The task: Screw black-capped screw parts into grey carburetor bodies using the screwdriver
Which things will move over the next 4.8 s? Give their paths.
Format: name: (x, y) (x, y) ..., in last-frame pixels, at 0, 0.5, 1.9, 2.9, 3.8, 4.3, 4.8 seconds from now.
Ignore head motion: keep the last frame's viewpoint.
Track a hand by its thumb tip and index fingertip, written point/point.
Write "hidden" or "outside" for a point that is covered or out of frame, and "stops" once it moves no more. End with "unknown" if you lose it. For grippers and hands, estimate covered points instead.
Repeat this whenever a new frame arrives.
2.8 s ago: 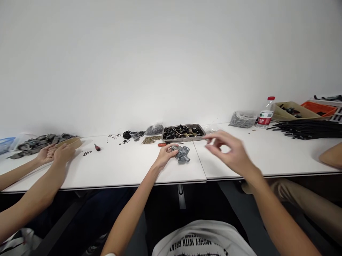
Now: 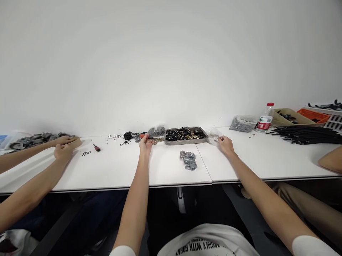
red-handled long screwdriver: (146, 137) (144, 144) (169, 148) stops
left hand: (148, 133)/(149, 136) (143, 139)/(140, 142) (169, 151)/(168, 149) (170, 143)/(168, 141) (168, 141)/(166, 141) stops
right hand: (220, 139)/(217, 139) (219, 141)/(216, 140) (185, 135)/(187, 136) (180, 134)/(179, 135) (183, 132)/(181, 133) (196, 136)/(190, 137) (195, 136)/(193, 138)

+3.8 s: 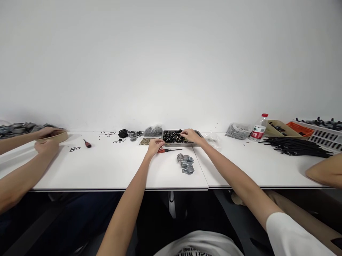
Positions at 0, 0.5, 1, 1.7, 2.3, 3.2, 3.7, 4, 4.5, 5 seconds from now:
black-capped brass screw part: hidden hidden hidden hidden hidden (166, 146) (163, 144) (170, 156) (174, 159) (175, 159)
left hand: (166, 142)/(164, 143) (165, 140)/(163, 142) (165, 140)/(163, 142) (165, 140)/(163, 141) (166, 140)/(164, 142) (169, 143)/(165, 143) (168, 142)/(163, 145) (172, 155)/(167, 158) (176, 157)/(172, 160) (178, 159)/(173, 160)
right hand: (182, 135)/(179, 136) (194, 139)/(188, 140) (193, 140)/(190, 141) (174, 141)/(173, 141) (168, 142)/(169, 141) (170, 140)/(171, 142) (182, 147)/(177, 155) (185, 146)/(181, 154) (186, 146)/(181, 154) (188, 147)/(182, 150)

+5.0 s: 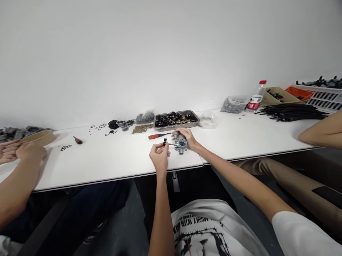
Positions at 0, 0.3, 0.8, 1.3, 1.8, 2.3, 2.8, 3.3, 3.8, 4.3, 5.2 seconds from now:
black-capped brass screw part: (166, 143) (172, 143) (174, 143) (174, 143) (174, 143) (173, 145) (173, 144) (174, 145) (174, 144) hidden hidden
left hand: (168, 143)/(164, 145) (175, 145)/(170, 145) (174, 144)/(172, 144) (175, 142)/(172, 147) (175, 142)/(172, 146) (173, 142)/(170, 145) (174, 144)/(171, 142) (174, 144)/(172, 143) (174, 145)/(173, 145) (155, 128)/(155, 127) (158, 139)/(157, 136)
right hand: (178, 129)/(173, 133) (179, 129)/(173, 134) (179, 129)/(173, 134) (178, 130)/(173, 134) (178, 130)/(173, 134) (178, 130)/(173, 134) (178, 130)/(172, 134) (178, 130)/(172, 134) (177, 130)/(172, 134) (175, 129)/(171, 137) (179, 149)/(179, 145)

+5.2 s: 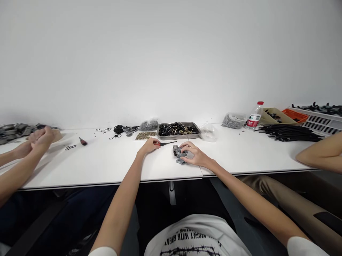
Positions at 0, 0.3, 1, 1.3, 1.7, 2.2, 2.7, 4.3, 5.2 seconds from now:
red-handled long screwdriver: (161, 144) (147, 133) (136, 132) (135, 133) (135, 133) (134, 132) (131, 133) (136, 131) (137, 132)
left hand: (161, 146)/(161, 144) (152, 133)/(150, 131) (137, 128)/(135, 131) (137, 128)/(135, 131) (137, 129)/(134, 131) (136, 128)/(134, 131) (137, 129)/(134, 130) (142, 129)/(139, 130) (143, 129)/(140, 130)
right hand: (181, 158)/(181, 154) (181, 156)/(180, 154) (182, 157)/(181, 152) (183, 160)/(184, 156) (183, 161)/(182, 157) (182, 159)/(181, 157) (182, 158)/(182, 155) (203, 134)/(205, 135) (203, 128)/(202, 128)

